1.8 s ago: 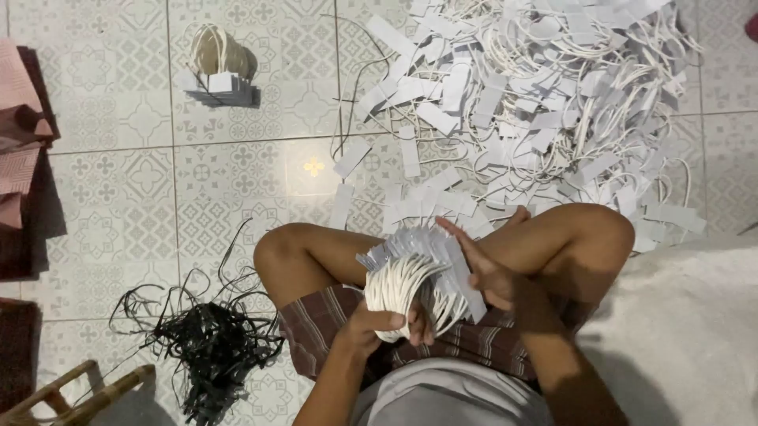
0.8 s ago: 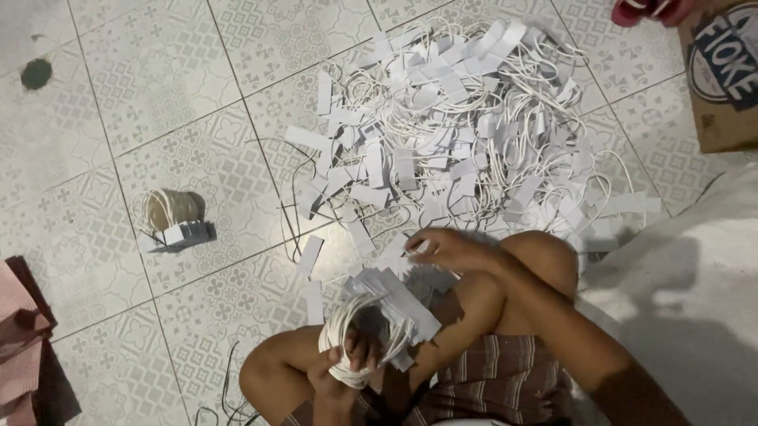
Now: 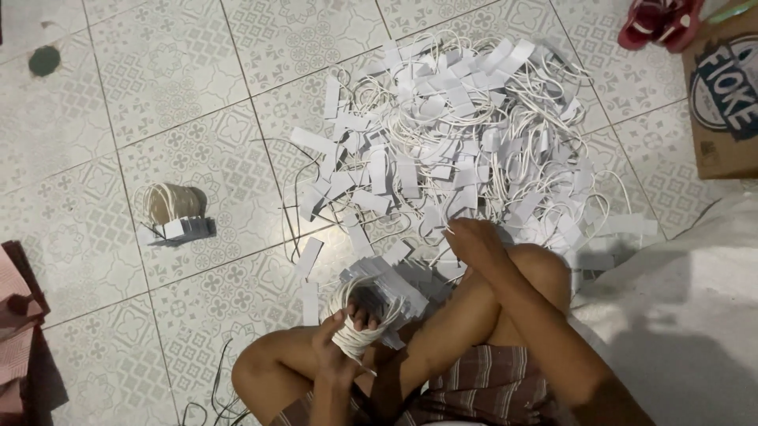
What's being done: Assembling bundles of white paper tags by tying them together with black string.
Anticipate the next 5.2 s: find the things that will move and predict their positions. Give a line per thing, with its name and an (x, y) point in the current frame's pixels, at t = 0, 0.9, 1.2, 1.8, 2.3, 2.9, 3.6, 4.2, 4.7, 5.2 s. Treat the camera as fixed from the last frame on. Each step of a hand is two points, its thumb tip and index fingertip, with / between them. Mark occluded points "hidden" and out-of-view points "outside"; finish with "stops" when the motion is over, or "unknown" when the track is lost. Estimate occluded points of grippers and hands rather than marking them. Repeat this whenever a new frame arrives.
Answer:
bundle of white paper tags with cord loops: (374, 310) (356, 366) (361, 391) (390, 378) (392, 363) (339, 364) (342, 365) (335, 359) (335, 358) (340, 362)
single white paper tag with cord loop: (448, 231) (472, 260) (465, 289) (478, 282) (455, 274) (429, 290) (375, 328) (392, 337) (386, 343) (408, 363)
left hand: (341, 315)/(351, 311) (331, 365)/(346, 360) (336, 387)/(352, 383) (378, 374)/(389, 357) (382, 356)/(389, 351) (332, 361)/(342, 352) (354, 379)/(373, 346) (362, 404)/(366, 382) (363, 400)/(369, 386) (369, 413)/(374, 390)
right hand: (448, 233)/(456, 233) (465, 267)/(481, 288) (466, 249)/(446, 257) (517, 258)/(494, 253) (475, 237)/(457, 235) (444, 240)/(431, 245) (366, 398)/(365, 393) (398, 359)/(401, 352) (395, 337)/(395, 314) (402, 342)/(394, 318)

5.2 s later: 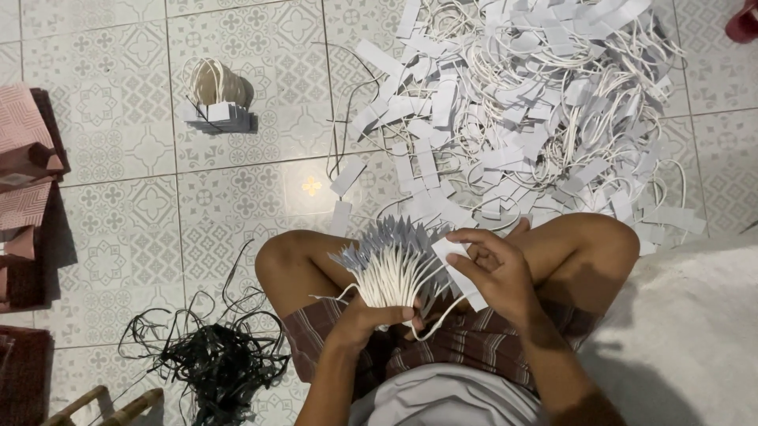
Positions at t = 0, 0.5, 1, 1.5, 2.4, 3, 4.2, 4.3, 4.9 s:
bundle of white paper tags with cord loops: (388, 267) (390, 265) (399, 269) (419, 287) (284, 249) (340, 222) (369, 272) (371, 274) (377, 281)
white paper strip: (348, 174) (348, 174) (348, 174) (348, 174) (367, 184) hidden hidden hidden hidden
left hand: (410, 317)/(416, 301) (414, 322)/(417, 304) (415, 326)/(426, 295) (429, 344)/(445, 317) (248, 266)/(255, 255) (310, 220)/(319, 214) (391, 305)/(397, 296) (396, 308)/(395, 304) (389, 314)/(389, 312)
right hand: (451, 263)/(449, 239) (462, 268)/(465, 240) (451, 261)/(457, 234) (440, 298)/(449, 233) (361, 233)/(345, 209) (414, 190)/(406, 171) (401, 247)/(397, 228) (404, 255)/(403, 227) (429, 252)/(430, 242)

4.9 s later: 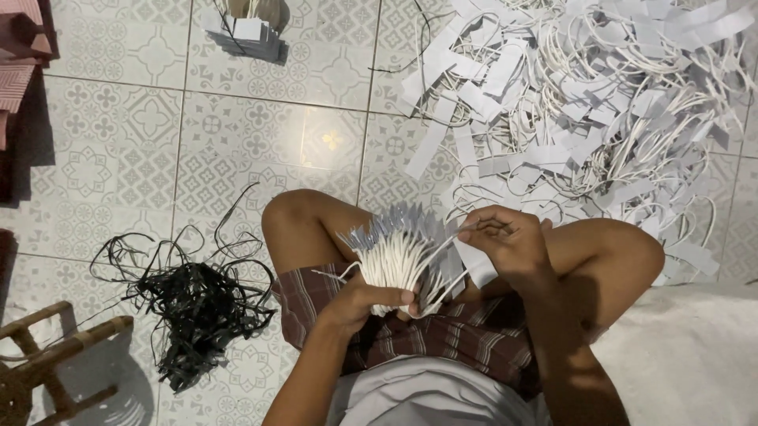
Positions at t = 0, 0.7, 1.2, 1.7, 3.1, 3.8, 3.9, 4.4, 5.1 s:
bundle of white paper tags with cord loops: (400, 256) (412, 253) (414, 249) (437, 218) (411, 186) (398, 150) (404, 154) (401, 177) (389, 184)
left hand: (414, 298)/(413, 295) (426, 254)/(439, 248) (412, 238)/(459, 228) (465, 259)/(456, 263) (406, 231)/(382, 183) (374, 169)/(363, 142) (363, 155)/(369, 144) (365, 196)/(367, 173) (356, 186)/(374, 185)
right hand: (458, 235)/(462, 224) (435, 299)/(444, 241) (401, 319)/(425, 258) (442, 242)/(452, 244) (437, 201)/(441, 156) (423, 140)/(421, 117) (428, 146)/(426, 127) (428, 159)/(422, 149) (411, 157)/(420, 109)

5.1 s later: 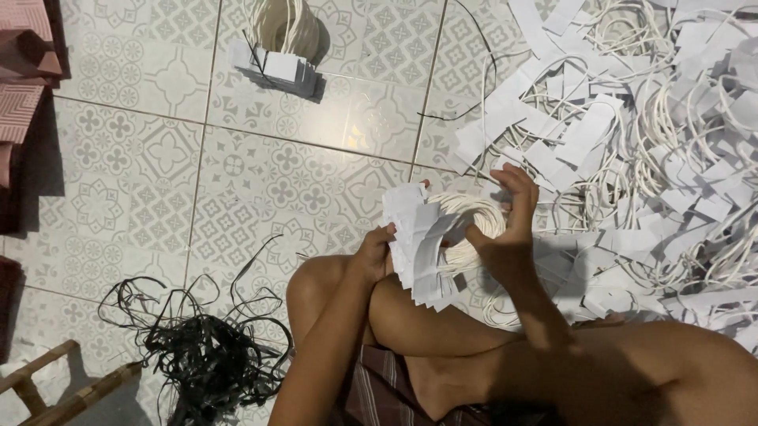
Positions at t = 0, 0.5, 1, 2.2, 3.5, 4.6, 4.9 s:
bundle of white paper tags with cord loops: (436, 240) (428, 225) (430, 223) (432, 232) (429, 231) (430, 208) (427, 205)
left hand: (393, 227)/(413, 223) (411, 216)/(414, 200) (433, 233)/(411, 173) (440, 245)/(425, 183) (429, 219)/(432, 199) (425, 221)/(401, 188) (409, 210)/(383, 183)
right hand: (471, 228)/(492, 174) (425, 240)/(444, 194) (442, 223)/(444, 181) (439, 225)/(441, 190) (409, 252)/(431, 199) (421, 226)/(483, 185) (415, 246)/(464, 221)

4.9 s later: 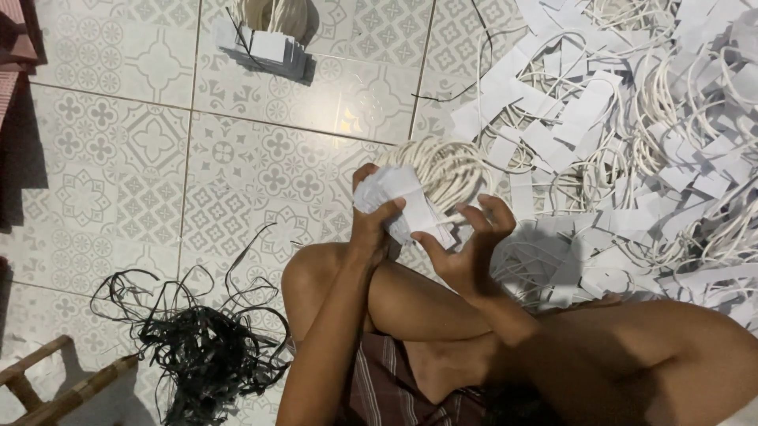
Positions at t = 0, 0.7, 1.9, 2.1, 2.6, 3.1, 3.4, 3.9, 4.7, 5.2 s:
bundle of white paper tags with cord loops: (420, 193) (425, 202) (461, 199) (461, 203) (464, 193) (461, 183) (459, 193) (450, 201) (453, 213) (451, 214)
left hand: (402, 199)/(375, 172) (394, 210)/(373, 177) (393, 215)/(394, 170) (399, 212)/(405, 170) (409, 215)/(423, 173) (414, 211)/(435, 189) (443, 223)/(427, 165) (450, 215)/(429, 158) (462, 227)/(451, 176) (460, 220)/(442, 162)
right hand: (410, 235)/(458, 208) (412, 244)/(423, 207) (422, 286)/(444, 230) (427, 285)/(452, 221) (446, 276)/(564, 179) (440, 258)/(430, 226) (463, 233)/(474, 206) (456, 224)/(468, 180) (460, 226)/(464, 169) (453, 235)/(453, 177)

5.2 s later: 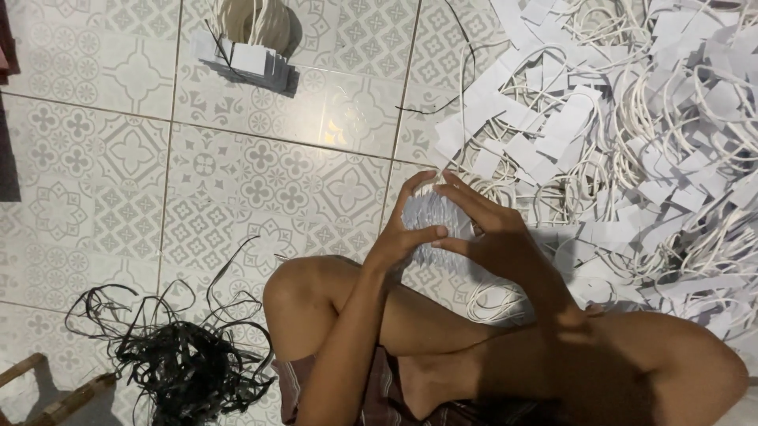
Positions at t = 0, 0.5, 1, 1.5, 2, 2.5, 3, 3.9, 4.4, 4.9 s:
bundle of white paper tags with cord loops: (436, 222) (442, 210) (421, 199) (410, 203) (405, 198) (405, 190) (403, 180) (406, 199) (412, 211) (412, 211)
left hand: (445, 228)/(426, 170) (427, 222)/(421, 181) (389, 193)/(391, 170) (414, 217)/(376, 171) (405, 220)/(377, 174) (355, 182)/(366, 161) (394, 206)/(369, 159) (397, 226)/(371, 170) (403, 231)/(380, 180) (406, 235)/(386, 185)
right hand: (437, 243)/(437, 185) (419, 235)/(450, 194) (397, 255)/(420, 188) (423, 244)/(422, 193) (408, 236)/(417, 198) (414, 226)/(401, 210) (401, 255)/(401, 223) (409, 236)/(425, 183) (416, 217)/(439, 162) (462, 194)/(463, 185)

